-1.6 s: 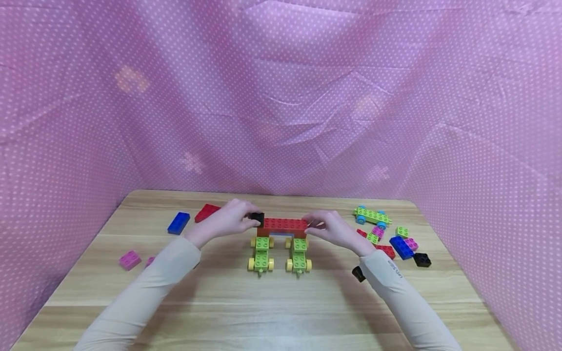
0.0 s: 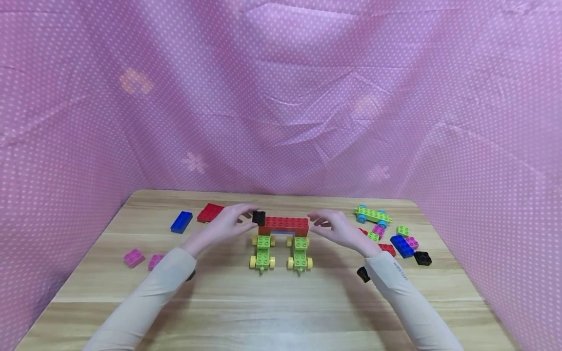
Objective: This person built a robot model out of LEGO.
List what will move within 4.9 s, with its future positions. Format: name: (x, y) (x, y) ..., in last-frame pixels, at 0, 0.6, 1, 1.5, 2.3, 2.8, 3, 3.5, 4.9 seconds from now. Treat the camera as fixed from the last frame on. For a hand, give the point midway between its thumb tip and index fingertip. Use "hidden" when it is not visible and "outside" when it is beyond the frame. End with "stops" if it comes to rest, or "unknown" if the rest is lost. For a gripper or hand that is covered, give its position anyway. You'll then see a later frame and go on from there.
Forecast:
black square LEGO brick: (423, 258) (423, 258) (423, 258) (422, 257) (424, 255) (414, 241) (397, 232) (359, 223) (312, 216)
right hand: (306, 223) (372, 220) (409, 235) (419, 257) (423, 256) (411, 243) (396, 234) (358, 223) (311, 217)

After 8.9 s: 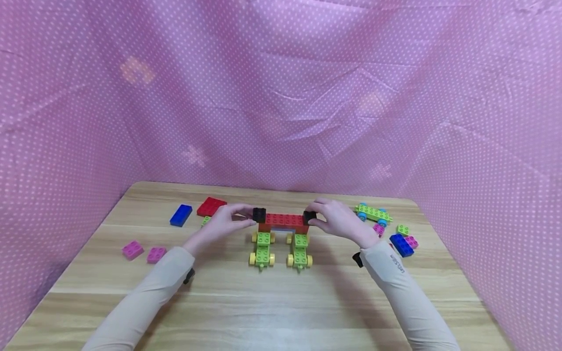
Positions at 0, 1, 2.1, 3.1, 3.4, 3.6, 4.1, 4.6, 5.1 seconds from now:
left hand: (252, 217) (252, 217) (252, 217) (208, 224) (208, 228) (207, 228) (206, 229) (207, 229) (210, 222)

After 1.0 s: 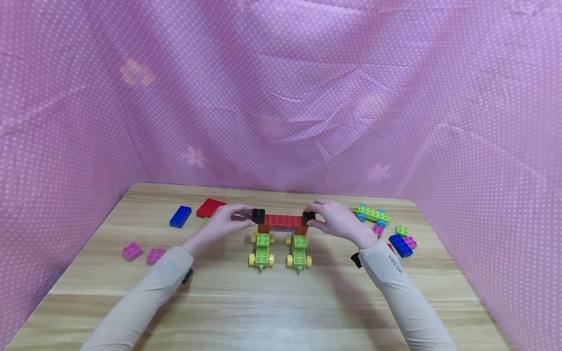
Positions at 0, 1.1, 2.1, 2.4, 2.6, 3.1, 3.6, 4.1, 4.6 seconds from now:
lime green square LEGO brick: (205, 221) hidden (210, 224) (210, 226) (210, 228) (210, 230) (211, 231) (215, 224) (223, 205)
left hand: (252, 217) (251, 218) (208, 225) (207, 229) (207, 229) (205, 230) (206, 230) (209, 223) (216, 204)

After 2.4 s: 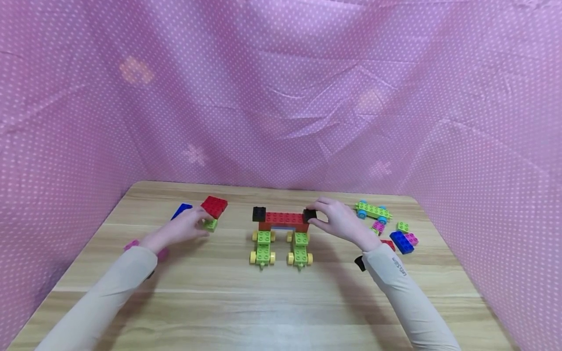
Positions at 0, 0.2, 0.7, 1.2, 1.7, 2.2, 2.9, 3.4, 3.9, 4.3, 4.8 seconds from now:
lime green square LEGO brick: (211, 224) (211, 225) (211, 228) (212, 229) (216, 221) (224, 203) (257, 196) (275, 206) (279, 210) stops
left hand: (208, 227) (208, 227) (206, 228) (207, 228) (210, 221) (217, 202) (251, 197) (268, 205) (273, 210) stops

